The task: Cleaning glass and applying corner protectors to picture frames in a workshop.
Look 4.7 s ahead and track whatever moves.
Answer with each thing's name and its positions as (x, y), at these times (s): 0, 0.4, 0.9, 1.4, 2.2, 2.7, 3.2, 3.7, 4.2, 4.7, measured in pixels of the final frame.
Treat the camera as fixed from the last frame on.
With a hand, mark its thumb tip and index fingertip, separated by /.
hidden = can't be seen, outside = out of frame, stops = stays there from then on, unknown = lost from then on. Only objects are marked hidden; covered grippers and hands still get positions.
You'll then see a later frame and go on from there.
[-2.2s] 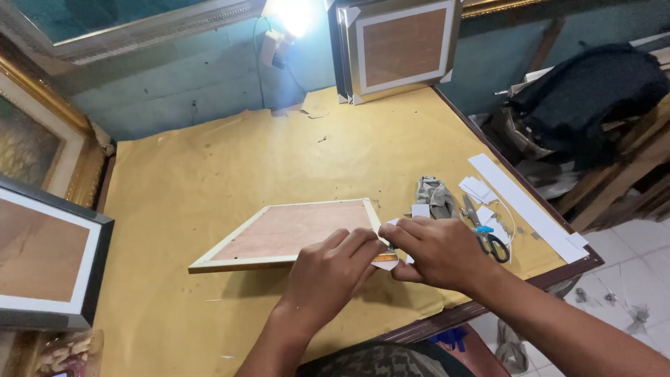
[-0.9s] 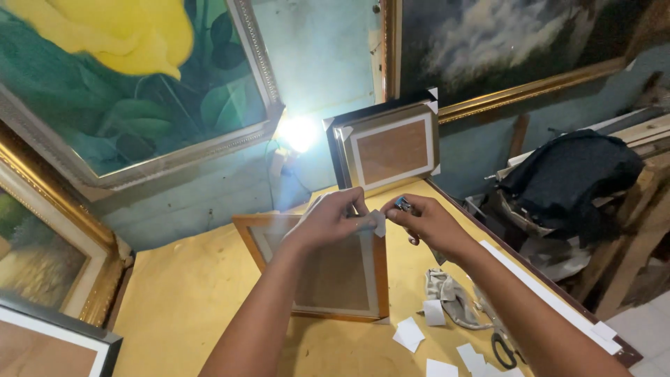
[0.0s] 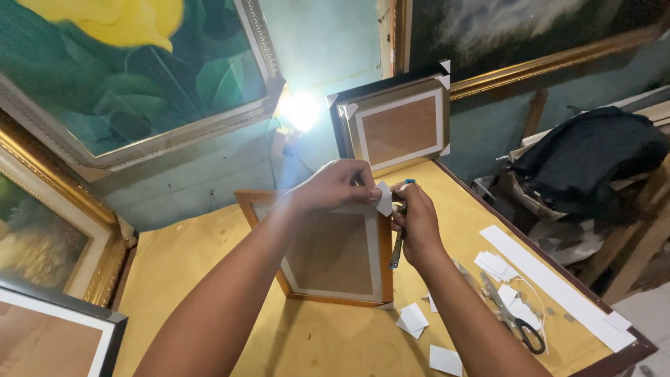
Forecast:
gold wooden picture frame: (327, 249) (326, 249) (324, 249) (325, 253) (324, 256) (319, 262) (312, 281) (297, 325) stops
blue and metal stapler: (401, 215) (408, 196) (405, 196) (399, 207) (400, 215) (407, 227) (425, 240) (393, 325) (385, 341) (385, 346)
white paper corner piece: (383, 198) (383, 202) (377, 203) (376, 208) (383, 210) (384, 227) (384, 272) (385, 350) (385, 359) (382, 360)
left hand: (375, 194)/(372, 191) (377, 192)/(376, 191) (379, 198)/(377, 199) (379, 204)/(369, 195) (376, 214)/(375, 195) (369, 230)/(378, 219) (366, 278)/(381, 259) (357, 349)/(376, 342) (348, 359)/(375, 348) (355, 356)/(368, 350)
right hand: (397, 188)/(393, 194) (388, 184)/(392, 196) (392, 186)/(395, 198) (383, 194)/(380, 192) (379, 213)/(380, 204) (380, 231)/(386, 228) (419, 256)/(413, 242) (390, 358)/(372, 317) (379, 366)/(372, 332) (385, 373)/(374, 339)

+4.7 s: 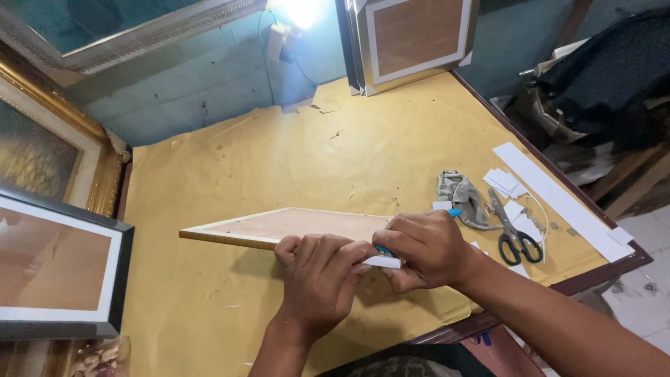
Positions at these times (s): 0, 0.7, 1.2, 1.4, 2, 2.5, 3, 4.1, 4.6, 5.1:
gold wooden picture frame: (295, 229) (297, 220) (311, 183) (304, 192) (305, 226) (305, 234) (300, 204) (324, 181) (322, 186) (306, 185)
blue and metal stapler: (387, 249) (417, 249) (420, 167) (420, 184) (423, 236) (424, 249) (409, 199) (471, 199) (428, 226) (424, 222)
white paper corner piece: (383, 262) (387, 247) (381, 169) (381, 188) (381, 252) (383, 266) (376, 201) hidden hidden (261, 225)
left hand: (355, 258)/(368, 253) (365, 245)/(370, 238) (278, 197)/(218, 192) (305, 213)/(253, 200) (397, 261)/(382, 245) (396, 274)/(381, 257) (364, 231)/(340, 214) (365, 162)/(340, 143) (360, 174)/(341, 160) (352, 173)/(330, 156)
right hand: (386, 273)/(376, 243) (382, 259)/(384, 237) (381, 174)/(394, 162) (379, 196)/(399, 184) (381, 262)/(403, 228) (387, 279)/(399, 239) (372, 203)/(382, 193) (445, 199)/(454, 187) (414, 240)/(423, 221) (415, 240)/(425, 227)

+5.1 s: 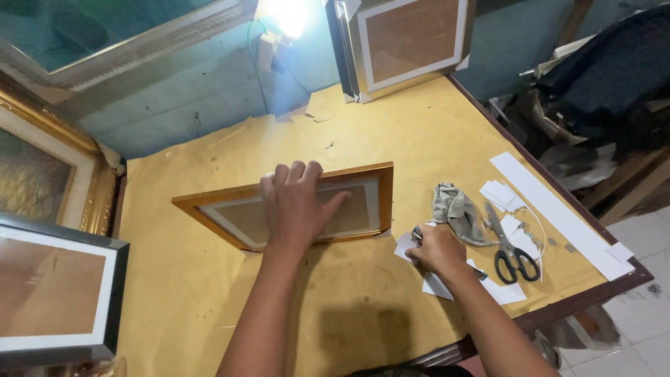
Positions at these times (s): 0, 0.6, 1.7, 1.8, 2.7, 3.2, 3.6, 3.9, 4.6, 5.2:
gold wooden picture frame: (295, 209) (296, 205) (299, 206) (299, 207) (292, 216) (289, 235) (293, 269) (292, 272) (291, 270) (277, 252)
blue and metal stapler: (419, 238) (439, 177) (442, 185) (431, 204) (411, 190) (430, 242) (432, 237) (409, 266) (405, 276) (426, 247)
white paper corner piece: (407, 245) (413, 167) (391, 167) (391, 168) (387, 178) (396, 213) (403, 277) (399, 297) (395, 297) (385, 268)
left hand: (342, 196)/(319, 179) (377, 201)/(369, 173) (382, 169)/(389, 165) (382, 170)/(378, 173) (386, 180)/(396, 169) (392, 218)/(390, 207) (379, 273)/(397, 261) (385, 287)/(396, 281) (379, 281)/(388, 279) (376, 269)/(377, 253)
right hand: (410, 256)/(420, 242) (413, 174)/(418, 154) (417, 173)/(421, 172) (412, 189)/(410, 187) (391, 189)/(392, 176) (410, 219)/(412, 212) (430, 240)/(440, 258) (417, 300)/(398, 257) (396, 295)/(394, 264) (398, 267)/(401, 229)

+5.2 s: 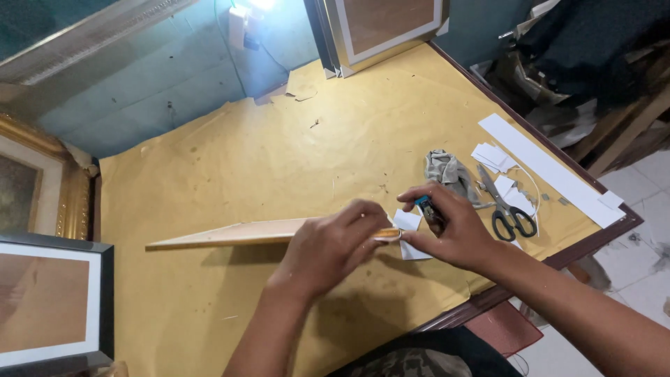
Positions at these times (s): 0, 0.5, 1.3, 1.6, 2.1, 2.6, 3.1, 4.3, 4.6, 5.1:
gold wooden picture frame: (274, 234) (290, 184) (285, 185) (285, 183) (282, 186) (282, 184) (285, 188) (284, 234) stops
blue and metal stapler: (429, 213) (419, 141) (415, 139) (409, 138) (397, 165) (397, 155) (401, 159) (398, 223) (397, 233) (396, 235)
white paper corner piece: (389, 239) (386, 154) (380, 155) (380, 154) (381, 158) (380, 150) (382, 153) (395, 243) stops
left hand: (381, 240)/(380, 224) (378, 156)/(373, 148) (371, 158)/(370, 151) (370, 151)/(371, 148) (368, 158)/(368, 137) (371, 152)/(373, 145) (370, 159)/(370, 148) (384, 240)/(380, 238) (384, 245)/(381, 244) (381, 241)/(382, 239)
right hand: (402, 237)/(402, 197) (400, 146)/(393, 141) (391, 150)/(394, 153) (385, 150)/(386, 152) (377, 161)/(373, 143) (378, 157)/(378, 146) (378, 168)/(383, 148) (398, 247)/(380, 221) (397, 252)/(380, 231) (394, 250)/(385, 227)

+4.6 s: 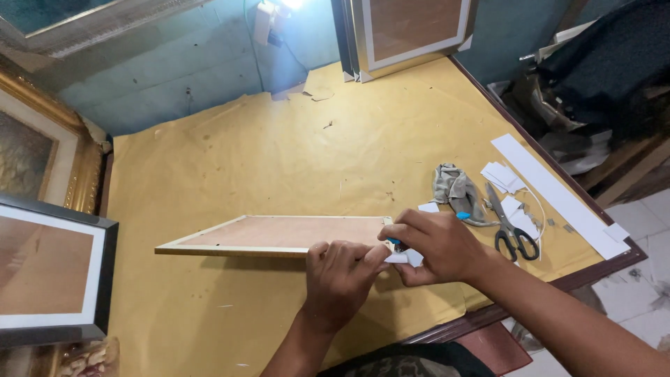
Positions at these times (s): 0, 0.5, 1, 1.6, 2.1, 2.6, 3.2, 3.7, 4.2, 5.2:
gold wooden picture frame: (288, 235) (291, 232) (275, 217) (280, 191) (302, 148) (314, 169) (312, 162) (313, 162) (313, 167) (309, 168)
blue and metal stapler: (399, 242) (397, 244) (409, 217) (403, 164) (483, 158) (425, 215) (429, 216) (454, 124) (444, 132) (423, 156)
white paper corner piece: (397, 258) (399, 254) (374, 216) (369, 166) (150, 148) (191, 145) (194, 143) (195, 128) (194, 135) (191, 137)
white paper corner piece: (407, 232) (407, 232) (407, 232) (407, 232) (407, 232) (409, 233) (410, 220) (401, 113) (392, 118) (389, 122)
left hand: (384, 253)/(382, 251) (382, 248)/(383, 246) (362, 223)/(363, 206) (208, 188)/(182, 189) (324, 104)/(270, 81) (375, 146)/(336, 133) (373, 150)/(341, 122) (406, 153)/(393, 99) (388, 132)/(386, 111) (388, 117)/(379, 123)
right hand: (396, 261)/(382, 238) (393, 258)/(387, 235) (380, 218)/(379, 212) (372, 162)/(381, 160) (456, 159)/(462, 150) (410, 232)/(417, 219) (418, 224)/(418, 210) (413, 121)/(428, 104) (404, 124)/(421, 115) (395, 144)/(417, 113)

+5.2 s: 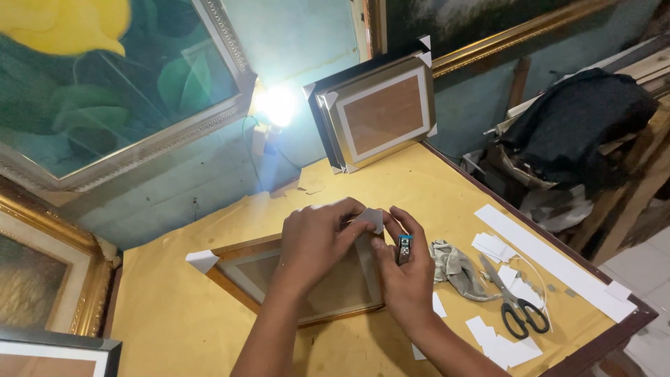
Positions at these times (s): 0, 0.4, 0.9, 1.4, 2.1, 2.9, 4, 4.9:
gold wooden picture frame: (306, 272) (303, 276) (298, 308) outside (317, 370) (316, 372) (328, 265) (322, 264)
blue and metal stapler: (404, 248) (415, 242) (428, 261) (427, 336) (419, 368) (426, 339) (422, 199) (406, 237)
white paper corner piece: (202, 261) (197, 271) (193, 320) outside outside outside (223, 227) (224, 222)
white paper corner piece: (371, 220) (374, 228) (392, 279) outside outside outside (387, 231) (380, 227)
left hand: (367, 220)/(362, 224) (370, 231)/(376, 220) (388, 277)/(388, 260) (397, 365)/(416, 364) outside outside (381, 219)/(380, 217) (377, 211)/(381, 211)
right hand: (377, 240)/(392, 211) (382, 240)/(401, 225) (421, 240)/(420, 264) (436, 373)/(408, 326) outside/(401, 352) outside/(404, 326) (399, 210)/(401, 212) (393, 227)/(385, 202)

